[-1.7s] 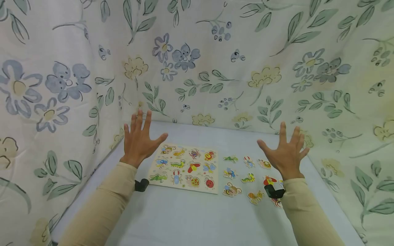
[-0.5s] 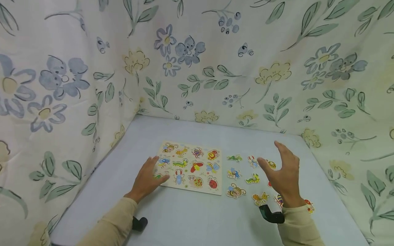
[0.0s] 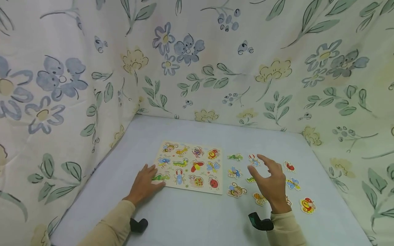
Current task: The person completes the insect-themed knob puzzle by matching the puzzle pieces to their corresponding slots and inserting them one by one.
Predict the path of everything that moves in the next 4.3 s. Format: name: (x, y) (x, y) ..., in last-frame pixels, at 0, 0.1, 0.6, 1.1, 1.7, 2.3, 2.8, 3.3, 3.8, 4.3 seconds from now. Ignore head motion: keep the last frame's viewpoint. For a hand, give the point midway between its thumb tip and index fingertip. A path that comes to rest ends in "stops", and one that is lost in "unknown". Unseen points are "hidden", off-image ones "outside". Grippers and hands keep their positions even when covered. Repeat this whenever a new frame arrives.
blue-winged bee puzzle piece: (236, 191) (236, 191) (236, 191) (233, 191) (232, 176) (216, 147) (198, 136) (185, 131) (174, 138) (169, 147)
right hand: (254, 162) (252, 165) (235, 180) (232, 190) (232, 178) (215, 148) (198, 137) (183, 132) (173, 139) (167, 147)

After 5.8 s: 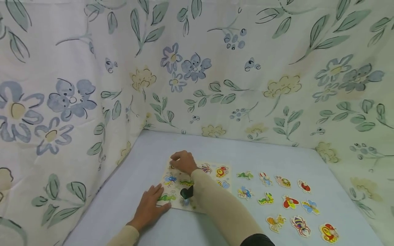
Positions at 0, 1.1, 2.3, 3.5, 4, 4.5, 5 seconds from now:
orange ant puzzle piece: (276, 223) (276, 223) (276, 223) (279, 217) (279, 194) (263, 168) (240, 148)
right hand: (170, 160) (224, 160) (276, 215) (281, 212) (282, 190) (265, 165) (238, 145)

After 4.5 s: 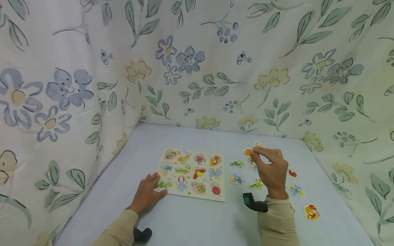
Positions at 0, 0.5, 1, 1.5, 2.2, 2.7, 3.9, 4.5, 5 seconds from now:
orange ant puzzle piece: (251, 152) (230, 135) (201, 133) (190, 140) (183, 159) stops
right hand: (254, 152) (230, 133) (200, 132) (188, 139) (183, 156) (182, 157) (189, 153) (235, 147) (282, 158)

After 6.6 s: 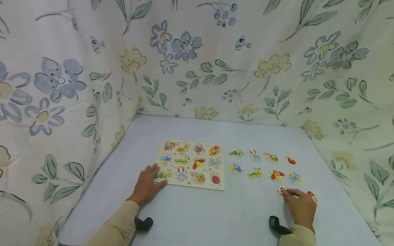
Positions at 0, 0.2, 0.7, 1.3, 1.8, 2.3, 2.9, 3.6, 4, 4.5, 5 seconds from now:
striped spider puzzle piece: (283, 193) (283, 193) (287, 174) (270, 142) (240, 124) (216, 121) (201, 138) (199, 150) stops
right hand: (288, 193) (290, 192) (293, 173) (276, 143) (244, 124) (218, 121) (202, 136) (197, 148) (197, 149) (202, 148) (207, 144)

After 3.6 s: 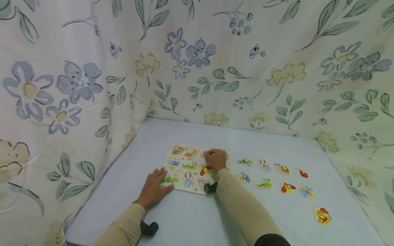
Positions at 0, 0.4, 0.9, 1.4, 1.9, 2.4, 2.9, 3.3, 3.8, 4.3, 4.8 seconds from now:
red and yellow bug puzzle piece: (323, 216) (323, 216) (323, 216) (323, 216) (323, 216) (323, 216) (323, 216) (323, 216) (324, 213) (320, 182) (295, 157)
right hand: (206, 154) (206, 155) (211, 154) (217, 150) (275, 150) (354, 177) (336, 207) (327, 213) (333, 213) (327, 180) (300, 154)

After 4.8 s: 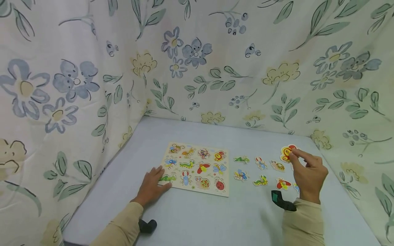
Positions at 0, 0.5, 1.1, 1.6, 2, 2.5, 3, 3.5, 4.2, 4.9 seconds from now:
red and yellow bug puzzle piece: (289, 153) (255, 135) (225, 142) (219, 154) stops
blue fly puzzle piece: (241, 176) (241, 176) (241, 176) (241, 176) (241, 176) (241, 176) (241, 176) (241, 176) (240, 175) (238, 159)
right hand: (294, 151) (259, 134) (226, 140) (220, 149) (219, 153) (219, 155) (226, 149) (241, 153) (241, 175) (238, 157)

